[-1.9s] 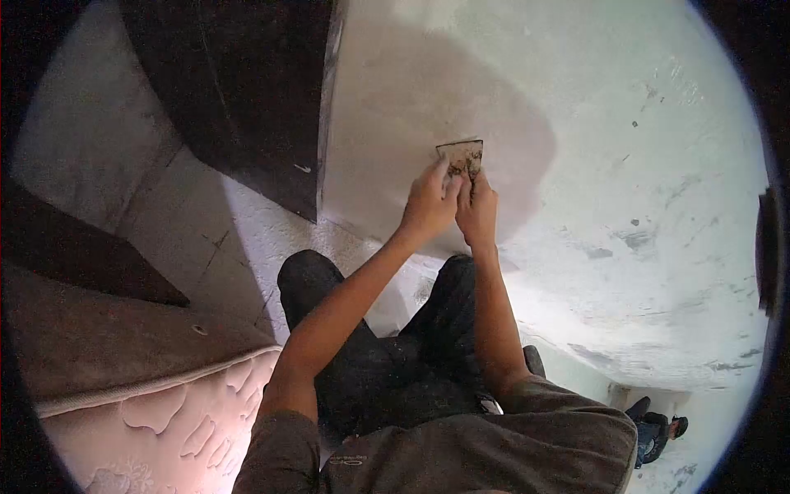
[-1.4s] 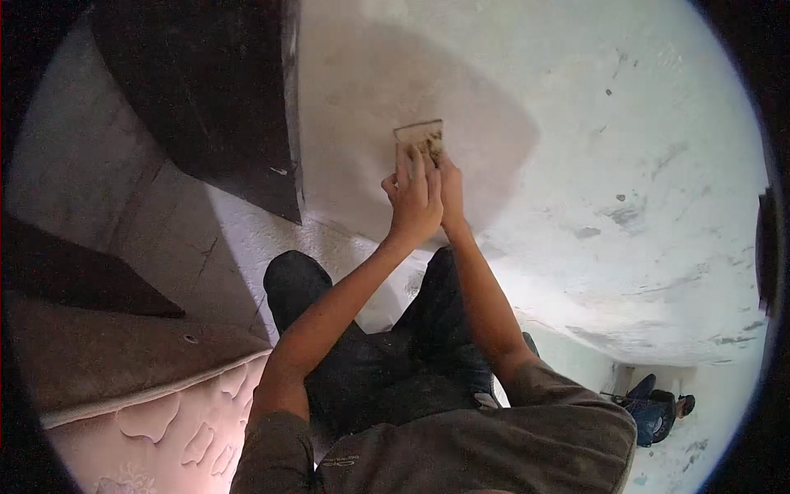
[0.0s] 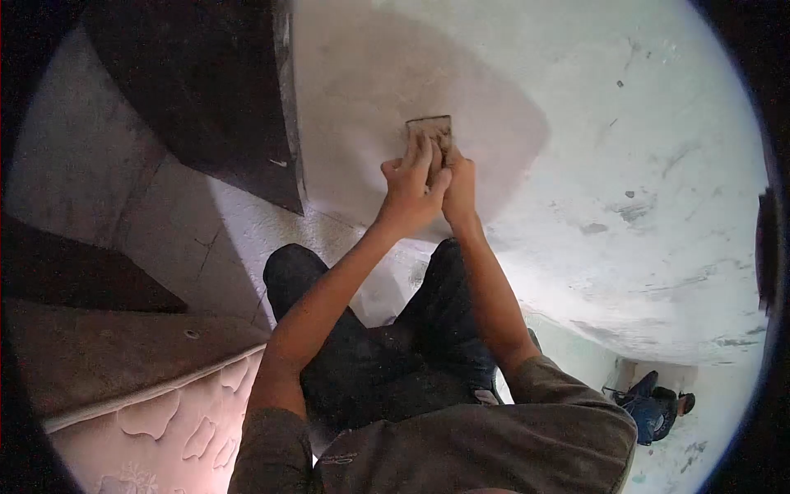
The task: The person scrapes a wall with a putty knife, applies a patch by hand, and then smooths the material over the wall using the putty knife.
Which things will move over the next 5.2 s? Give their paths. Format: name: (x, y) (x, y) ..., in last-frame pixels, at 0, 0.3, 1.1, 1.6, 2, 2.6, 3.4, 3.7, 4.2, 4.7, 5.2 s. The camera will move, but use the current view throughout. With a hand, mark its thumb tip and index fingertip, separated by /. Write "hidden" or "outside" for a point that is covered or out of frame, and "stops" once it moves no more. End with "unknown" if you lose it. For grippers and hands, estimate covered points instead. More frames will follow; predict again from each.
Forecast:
putty knife with wooden handle: (433, 143) (426, 142) (428, 143) (423, 142) (420, 143) (415, 140) (408, 133) (407, 134) (415, 134) (421, 135) (408, 142)
left hand: (446, 172)/(424, 134) (439, 174)/(416, 135) (443, 174)/(417, 136) (435, 170)/(421, 135) (433, 168)/(422, 136) (429, 165)/(411, 126) (430, 166)/(407, 133) (427, 165)/(406, 124) (425, 163)/(413, 130) (435, 166)/(420, 138) (436, 170)/(415, 141)
right hand: (432, 148)/(433, 145) (424, 152)/(427, 147) (425, 157)/(430, 154) (420, 165)/(424, 158) (423, 165)/(426, 158) (420, 165)/(418, 148) (415, 157)/(414, 144) (412, 162)/(413, 145) (409, 159)/(411, 140) (423, 158)/(424, 142) (423, 166)/(422, 154)

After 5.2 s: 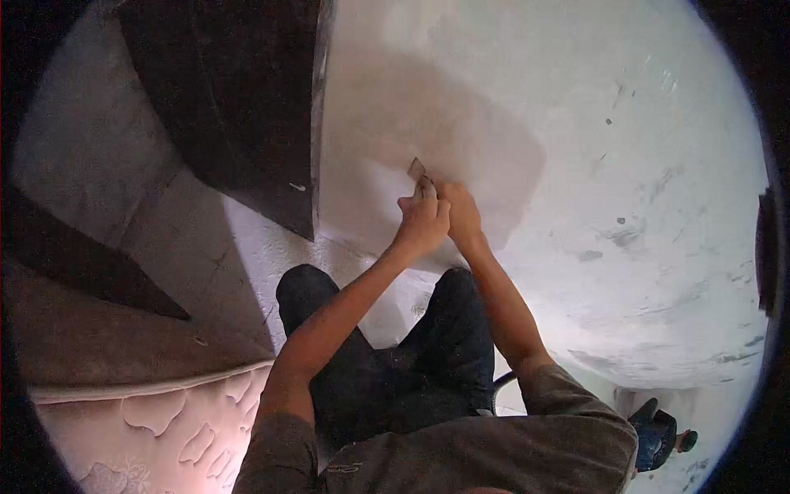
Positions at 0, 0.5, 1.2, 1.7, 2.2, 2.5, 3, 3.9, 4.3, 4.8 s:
putty knife with wooden handle: (422, 177) (444, 183) (451, 187) (461, 195) (456, 188) (454, 178) (452, 177) (454, 176) (447, 165) (446, 164)
left hand: (447, 203)/(429, 175) (465, 219)/(444, 178) (469, 267)/(448, 212) (436, 205)/(420, 182) (439, 190)/(443, 197) (432, 180)/(425, 172) (449, 195)/(446, 174) (454, 199)/(447, 171) (453, 195)/(442, 167) (453, 191)/(438, 163)
right hand: (434, 198)/(434, 187) (437, 204)/(438, 185) (440, 204)/(437, 183) (460, 193)/(453, 203) (455, 191)/(449, 201) (453, 180)/(451, 184) (446, 186)/(448, 185) (451, 187)/(451, 176) (445, 183)/(446, 174) (446, 183)/(448, 171)

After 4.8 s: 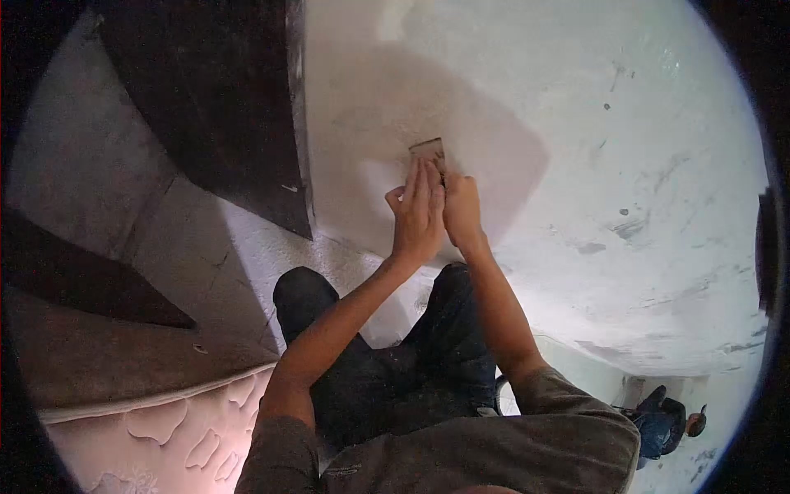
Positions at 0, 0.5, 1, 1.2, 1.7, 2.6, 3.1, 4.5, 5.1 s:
putty knife with wooden handle: (432, 161) (430, 168) (437, 172) (432, 174) (437, 168) (437, 163) (415, 160) (431, 155) (443, 190)
left hand: (439, 190)/(423, 160) (445, 194)/(428, 166) (449, 202)/(433, 171) (448, 205)/(430, 175) (441, 202)/(427, 171) (443, 205)/(425, 166) (450, 216)/(430, 172) (478, 233)/(453, 176) (427, 179)/(435, 185)
right hand: (433, 180)/(436, 167) (438, 183)/(440, 176) (440, 185)/(440, 171) (439, 186)/(440, 171) (435, 184)/(439, 174) (432, 179)/(435, 163) (424, 179)/(427, 166) (429, 182)/(437, 168) (444, 188)/(438, 197)

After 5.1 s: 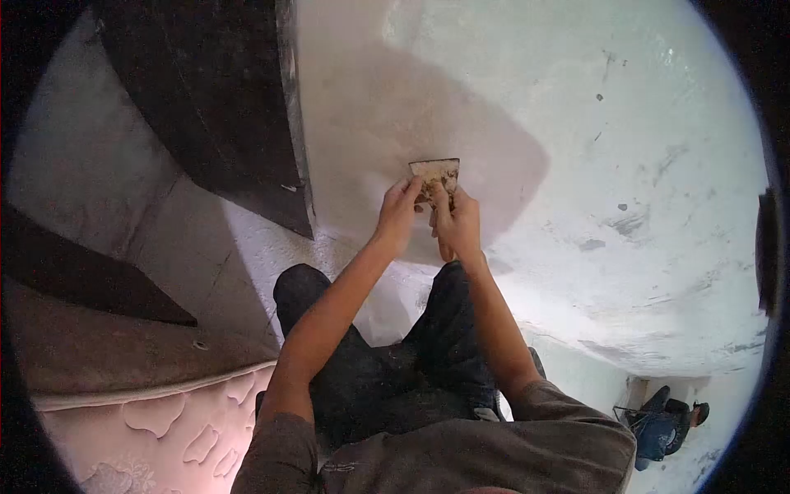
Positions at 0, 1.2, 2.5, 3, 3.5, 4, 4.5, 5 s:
putty knife with wooden handle: (437, 188) (429, 169) (423, 175) stops
left hand: (421, 177)/(430, 183) (407, 160)/(418, 159) (408, 164)/(417, 164) (402, 162)/(410, 164) (405, 166)/(416, 167) (401, 163)/(411, 169) (408, 167)/(417, 173) (405, 161)/(413, 166)
right hand: (438, 185)/(433, 195) (429, 167)/(426, 177) (421, 173)/(421, 177) (420, 170)/(416, 179) (418, 179)/(416, 175) (414, 176)/(409, 185) (419, 183)/(415, 184) (420, 174)/(416, 176)

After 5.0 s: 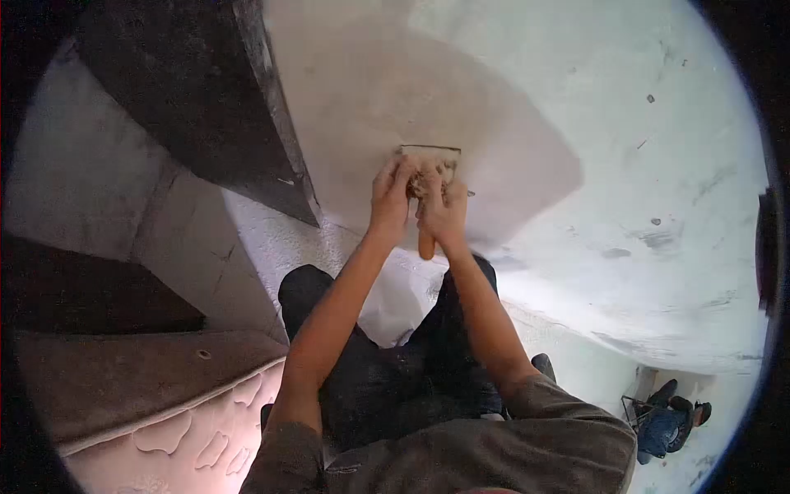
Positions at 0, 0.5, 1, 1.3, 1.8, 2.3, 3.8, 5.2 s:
left hand: (408, 159)/(419, 163) (411, 159)/(423, 166) (404, 161)/(417, 169) (414, 163)/(426, 168) (418, 164)/(427, 172) (405, 156)/(420, 164) (417, 156)/(433, 159) (424, 165)/(437, 170)
right hand: (426, 173)/(421, 173) (426, 181)/(424, 170) (423, 175)/(418, 180) (422, 181)/(423, 169) (428, 180)/(427, 171) (425, 168)/(423, 171) (434, 170)/(432, 160) (437, 172)/(436, 161)

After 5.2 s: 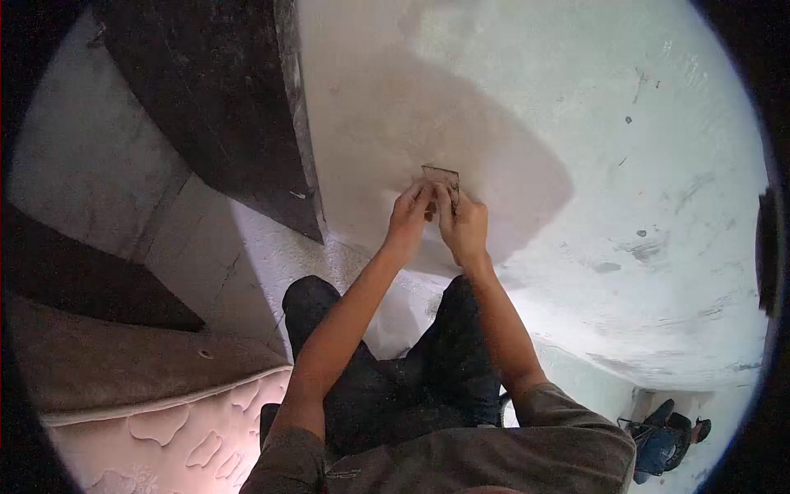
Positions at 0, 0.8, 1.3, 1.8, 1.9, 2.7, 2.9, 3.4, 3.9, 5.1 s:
putty knife with wooden handle: (442, 193) (443, 196) (441, 195) (436, 193) (436, 196) (440, 195) (441, 199) (434, 196) (440, 195) (420, 181)
left hand: (429, 186)/(440, 191) (428, 185)/(440, 190) (425, 184)/(437, 189) (416, 182)/(428, 190) (420, 186)/(431, 193) (421, 183)/(432, 190) (424, 187)/(435, 196) (417, 185)/(426, 188) (425, 185)/(436, 193) (375, 166)/(389, 184)
right hand: (440, 192)/(439, 182) (440, 195)/(438, 190) (436, 194)/(435, 194) (432, 188)/(430, 199) (434, 193)/(434, 202) (436, 190)/(432, 200) (439, 195)/(437, 204) (429, 192)/(428, 196) (441, 192)/(440, 194) (433, 187)/(433, 180)

